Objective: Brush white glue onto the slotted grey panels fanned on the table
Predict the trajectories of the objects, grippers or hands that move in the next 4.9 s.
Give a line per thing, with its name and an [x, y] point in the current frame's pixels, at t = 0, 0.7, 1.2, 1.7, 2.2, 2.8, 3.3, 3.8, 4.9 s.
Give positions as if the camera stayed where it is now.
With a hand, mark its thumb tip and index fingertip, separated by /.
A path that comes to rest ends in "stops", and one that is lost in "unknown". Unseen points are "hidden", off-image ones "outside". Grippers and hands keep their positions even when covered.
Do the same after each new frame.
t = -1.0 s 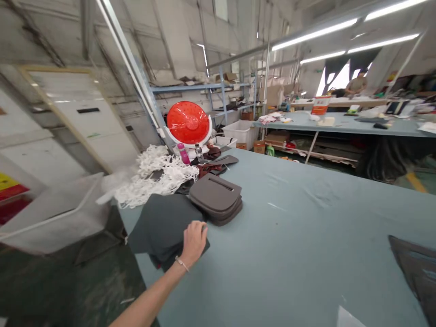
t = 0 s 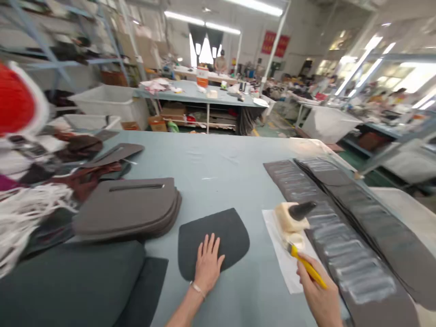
yellow-handled glue brush: [303, 263] [315, 249] [263, 234] [200, 216] [53, 198] [166, 179] [53, 225] [100, 191] [168, 190]
dark green fabric piece: [214, 243] [224, 233] stops
left hand: [222, 252]/[220, 238] [233, 251]/[228, 258] [209, 248]/[211, 244] [114, 226]/[114, 216] [105, 228]/[110, 216] [110, 223]/[112, 214] [55, 212]/[69, 202] [87, 217]/[93, 206] [151, 190]/[151, 189]
right hand: [299, 261]/[297, 254] [314, 246]/[310, 246] unknown

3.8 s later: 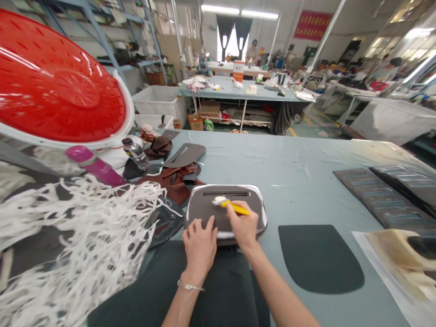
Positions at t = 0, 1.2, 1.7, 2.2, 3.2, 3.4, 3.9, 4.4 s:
yellow-handled glue brush: [231, 206] [285, 209] [302, 217] [366, 252] [367, 247] stops
slotted grey panel: [226, 211] [222, 214] [262, 219] [294, 248] [314, 257] stops
left hand: [213, 229]/[212, 217] [260, 205]/[254, 202] [305, 222]/[298, 223] [296, 240]/[289, 232] [297, 257]/[286, 256] [295, 258]/[288, 256] stops
right hand: [231, 206]/[230, 205] [277, 209]/[272, 205] [293, 215]/[288, 217] [362, 251]/[362, 252] [356, 251]/[354, 248] stops

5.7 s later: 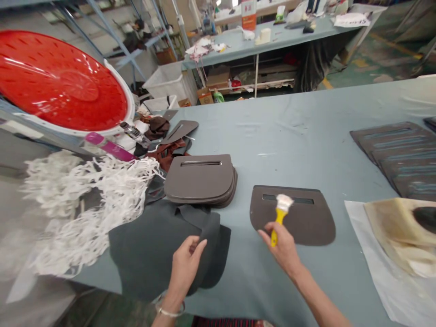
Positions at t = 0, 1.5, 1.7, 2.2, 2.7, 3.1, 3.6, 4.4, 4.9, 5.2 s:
yellow-handled glue brush: [279, 218] [350, 226] [332, 204] [155, 178] [202, 153] [212, 192] [211, 198] [193, 158] [221, 169] [223, 173]
dark green fabric piece: [170, 245] [288, 233] stops
left hand: [205, 242]/[202, 244] [261, 219]/[260, 217] [243, 213]/[244, 208] [187, 199]/[189, 192] [185, 196]/[187, 188] [180, 193]/[185, 189] [163, 185]/[170, 178] [169, 186]/[173, 178] [210, 167]/[212, 166] [204, 163]/[210, 166]
right hand: [264, 232]/[268, 230] [335, 234]/[333, 232] [311, 211]/[315, 203] [155, 177]/[155, 177] [198, 151]/[203, 153] [210, 187]/[211, 191] [205, 195]/[208, 195] [190, 157]/[191, 158] [212, 170]/[216, 165] [216, 172]/[216, 172]

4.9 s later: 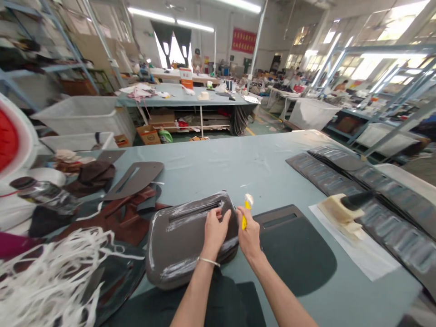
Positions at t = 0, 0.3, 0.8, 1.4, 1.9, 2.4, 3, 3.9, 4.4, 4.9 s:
yellow-handled glue brush: [247, 211] [249, 215] [299, 222] [345, 234] [332, 226] [332, 230] [330, 230] stops
slotted grey panel: [191, 238] [193, 237] [261, 260] [306, 274] [298, 257] [303, 256] [300, 252] [301, 251] stops
left hand: [228, 213]/[223, 211] [227, 210]/[226, 211] [258, 247]/[258, 237] [283, 255]/[283, 250] [280, 257]/[270, 258] [279, 259]/[270, 260] [274, 256]/[267, 254] [274, 255]/[266, 251] [274, 256]/[267, 255] [273, 250]/[265, 245]
right hand: [240, 215]/[236, 209] [243, 216]/[238, 216] [294, 222]/[293, 223] [340, 240]/[341, 240] [327, 235]/[324, 232] stops

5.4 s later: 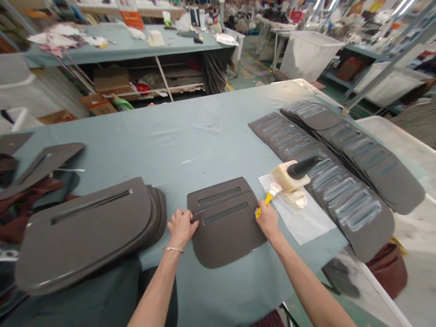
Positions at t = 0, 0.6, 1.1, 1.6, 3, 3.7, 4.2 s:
yellow-handled glue brush: [267, 200] [266, 199] [270, 205] [196, 261] [250, 210] outside [117, 182]
slotted grey panel: [228, 228] [228, 227] [228, 226] [228, 206] stops
dark green fabric piece: [82, 300] [82, 300] [82, 300] outside [245, 242] stops
left hand: [196, 221]/[191, 221] [195, 219]/[189, 213] [108, 319]/[92, 317] [164, 296]/[168, 284] [176, 269]/[176, 250] [59, 282]/[59, 263] [52, 281]/[63, 259]
right hand: [260, 209]/[260, 207] [259, 209]/[259, 206] [260, 213]/[259, 212] [178, 294]/[187, 279] [242, 219]/[243, 206] outside [108, 180]/[123, 180]

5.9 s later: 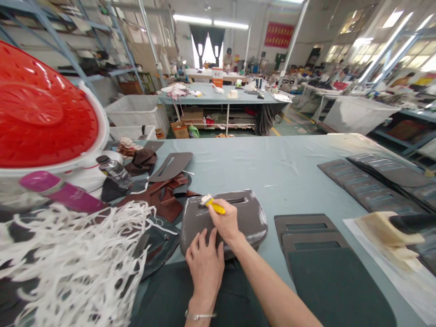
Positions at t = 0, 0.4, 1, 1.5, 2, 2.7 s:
yellow-handled glue brush: [213, 204] [273, 200] [283, 218] [354, 243] [435, 305] [420, 295]
slotted grey panel: [223, 221] [223, 221] [224, 224] [292, 265] [337, 297] [333, 291]
left hand: [218, 243]/[216, 230] [222, 239]/[222, 229] [260, 211]/[259, 215] [297, 258]/[288, 241] [329, 301]/[315, 301] [317, 296]/[304, 290]
right hand: [217, 205]/[215, 204] [271, 202]/[268, 198] [277, 217]/[271, 217] [351, 243]/[344, 242] [413, 301]/[413, 303] [399, 294]/[399, 293]

